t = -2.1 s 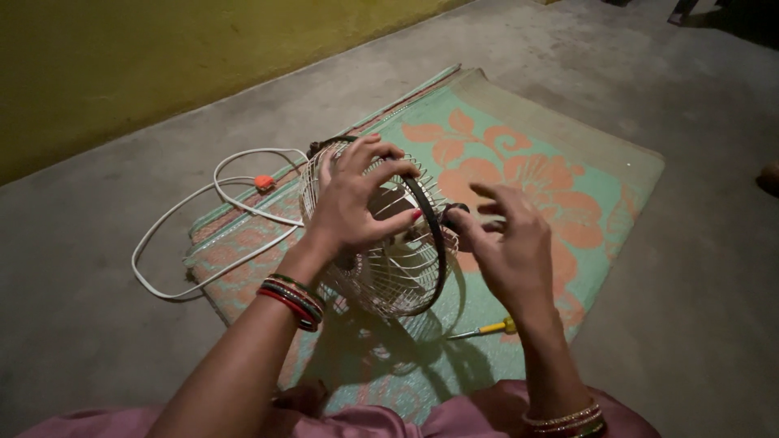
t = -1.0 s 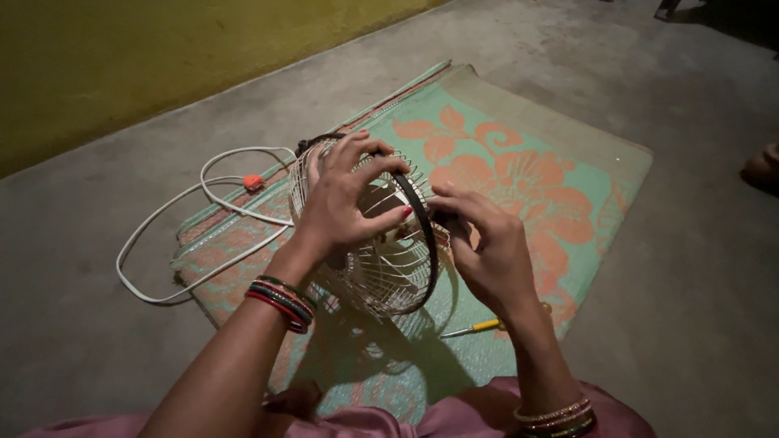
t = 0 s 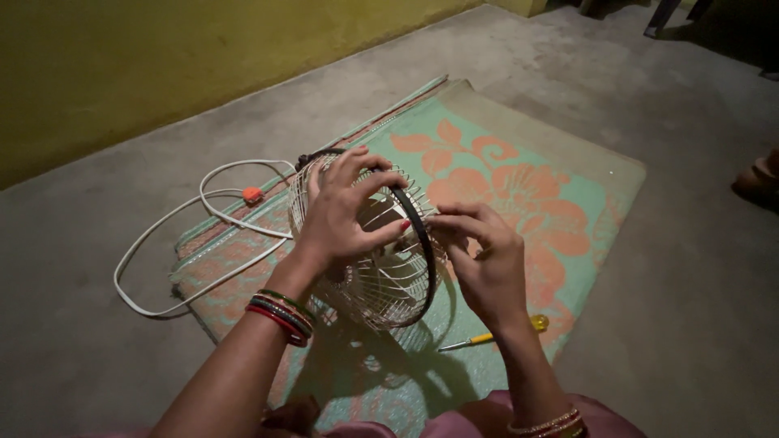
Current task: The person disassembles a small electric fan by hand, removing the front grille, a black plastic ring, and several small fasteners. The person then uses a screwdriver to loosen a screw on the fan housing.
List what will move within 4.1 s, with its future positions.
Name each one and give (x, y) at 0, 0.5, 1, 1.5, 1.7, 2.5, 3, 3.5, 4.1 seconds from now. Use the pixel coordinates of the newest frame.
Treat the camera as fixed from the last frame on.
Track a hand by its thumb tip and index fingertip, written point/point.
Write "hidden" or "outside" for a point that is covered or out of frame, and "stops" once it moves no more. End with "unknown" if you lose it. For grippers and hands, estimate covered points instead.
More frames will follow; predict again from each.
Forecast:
right hand: (442, 234)/(432, 213) (449, 236)/(447, 206) (448, 235)/(438, 218) (442, 230)/(451, 203) (439, 238)/(439, 210) (433, 229)/(436, 206) (441, 239)/(434, 214) (438, 231)/(448, 210) (444, 236)/(439, 212)

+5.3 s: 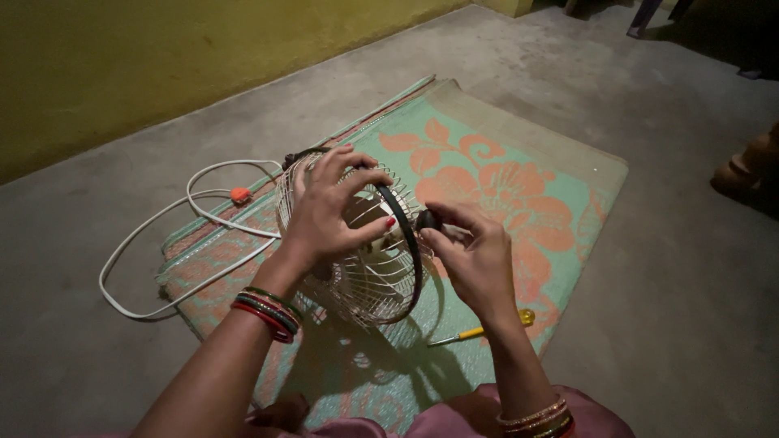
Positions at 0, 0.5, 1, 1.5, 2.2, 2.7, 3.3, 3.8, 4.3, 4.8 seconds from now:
black round knob: (428, 221) (429, 223) (429, 221) (428, 224) (429, 222) (431, 223) (435, 224) (459, 225) (518, 225) (527, 250)
right hand: (428, 232)/(427, 205) (429, 231)/(422, 215) (425, 231)/(422, 200) (430, 235)/(420, 217) (426, 234)/(424, 209) (423, 232)/(425, 212) (433, 231)/(429, 218) (457, 230)/(453, 214) (517, 232)/(515, 215) (516, 253)/(516, 242)

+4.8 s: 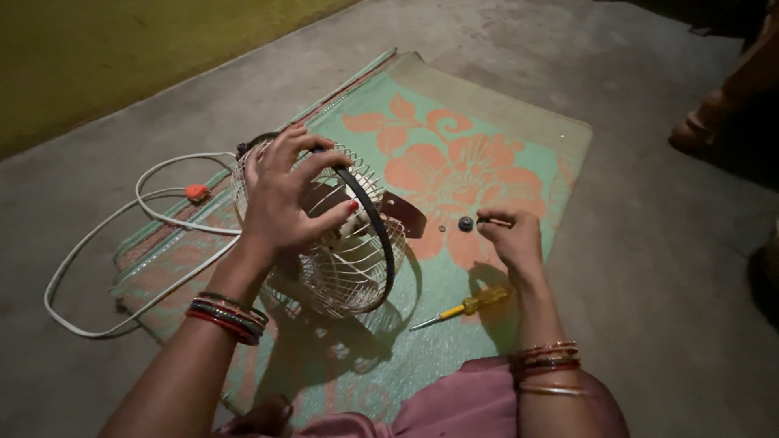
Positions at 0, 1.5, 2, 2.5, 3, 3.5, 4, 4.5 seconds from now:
small white wire-cage fan: (321, 227) (314, 229) (315, 230) (315, 228) (309, 223) (297, 227) (241, 241) (281, 225)
black round knob: (493, 221) hidden hidden (471, 243) stops
dark brown U-shaped bracket: (404, 215) (388, 220) (389, 214) (393, 211) (434, 201) (425, 259) (382, 223) (373, 181)
left hand: (350, 211)/(344, 168) (346, 211)/(337, 167) (357, 197)/(334, 167) (353, 184)/(322, 161) (331, 165)/(299, 145) (302, 167)/(274, 147) (202, 200)/(179, 179) (276, 173)/(252, 152)
right hand: (482, 226)/(482, 215) (417, 193)/(417, 180) (394, 228)/(391, 198) (394, 222)/(397, 195) (480, 186)/(484, 159) (431, 213)/(437, 188) (403, 219)/(408, 188) (418, 199)/(417, 172)

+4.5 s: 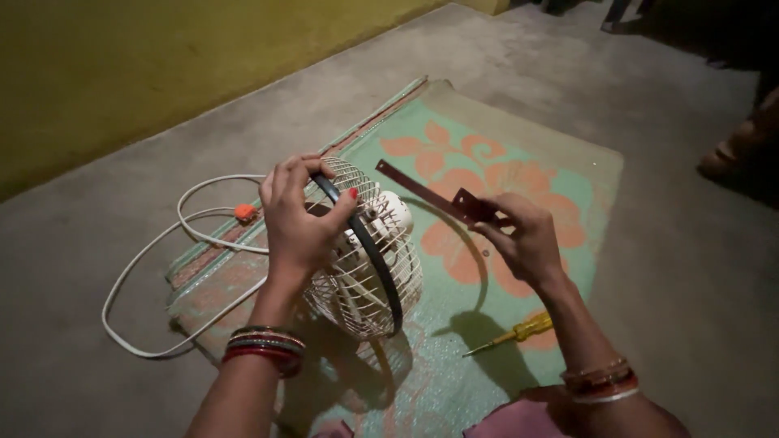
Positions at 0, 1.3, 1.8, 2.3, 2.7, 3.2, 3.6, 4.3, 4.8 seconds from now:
small white wire-cage fan: (351, 247) (356, 241) (365, 246) (366, 249) (368, 248) (369, 248) (371, 248) (378, 248) (381, 247)
dark brown U-shaped bracket: (453, 209) (463, 176) (475, 182) stops
small metal washer: hidden hidden hidden (414, 218) (416, 217) (417, 216) (437, 209) (501, 260) hidden
left hand: (349, 197)/(327, 177) (370, 191)/(349, 173) (388, 196)/(366, 177) (397, 200)/(373, 180) (398, 198)/(375, 180) (400, 199)/(377, 180) (402, 199)/(379, 180) (409, 202)/(388, 184) (412, 198)/(394, 182)
right hand: (474, 225)/(475, 200) (425, 248)/(423, 238) (443, 192)/(442, 180) (417, 222)/(417, 198) (414, 225)/(413, 205) (422, 221)/(419, 205) (438, 215)/(438, 198) (504, 261)/(506, 255) (488, 275)/(490, 268)

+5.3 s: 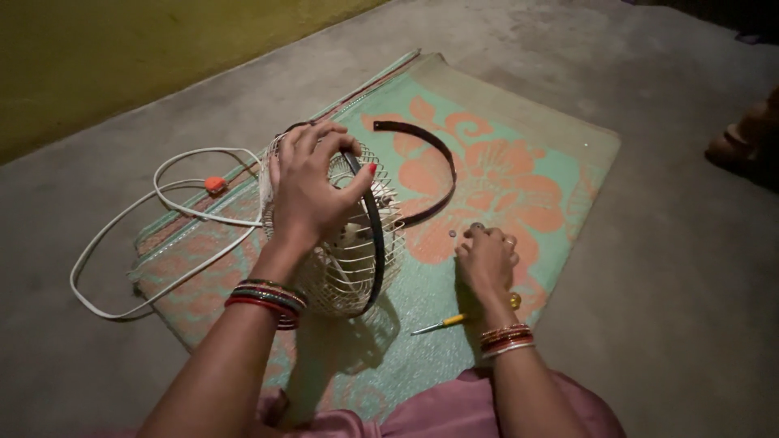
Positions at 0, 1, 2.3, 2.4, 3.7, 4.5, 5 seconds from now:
small white wire-cage fan: (335, 224) (321, 221) (338, 219) (341, 216) (360, 214) stops
left hand: (369, 173)/(352, 158) (339, 153)/(323, 139) (386, 163)/(369, 140) (389, 162)/(377, 133) (382, 174)/(378, 146) (304, 228)/(268, 218) (311, 228)/(305, 246)
right hand: (458, 249)/(467, 235) (388, 232)/(387, 219) (413, 180)/(397, 173) (419, 182)/(404, 175) (443, 190)/(424, 196) (450, 178)/(427, 184) (429, 178)/(434, 170)

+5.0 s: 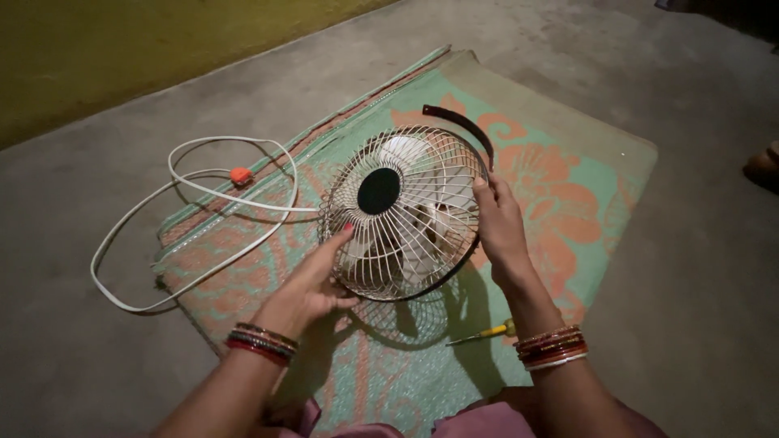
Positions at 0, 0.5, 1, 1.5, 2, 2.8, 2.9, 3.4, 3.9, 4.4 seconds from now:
small white wire-cage fan: (403, 213) (410, 199) (412, 199) (403, 205) (393, 215) (420, 226) (419, 227) (402, 228) (386, 243) (391, 238)
left hand: (349, 227)/(337, 243) (345, 188)/(354, 199) (349, 170)/(353, 174) (354, 158)/(354, 162) (446, 150)/(387, 139) (494, 228)/(476, 162) (490, 230)/(474, 164) (444, 226)/(444, 161) (471, 246)/(438, 166) (461, 260)/(469, 192)
right hand: (479, 182)/(480, 174) (488, 198)/(498, 194) (522, 175)/(513, 177) (490, 183)/(495, 177) (472, 200)/(471, 203) (524, 212)/(513, 212) (534, 207)/(523, 202) (507, 204)/(494, 198) (477, 224)/(468, 200) (487, 212)/(480, 206)

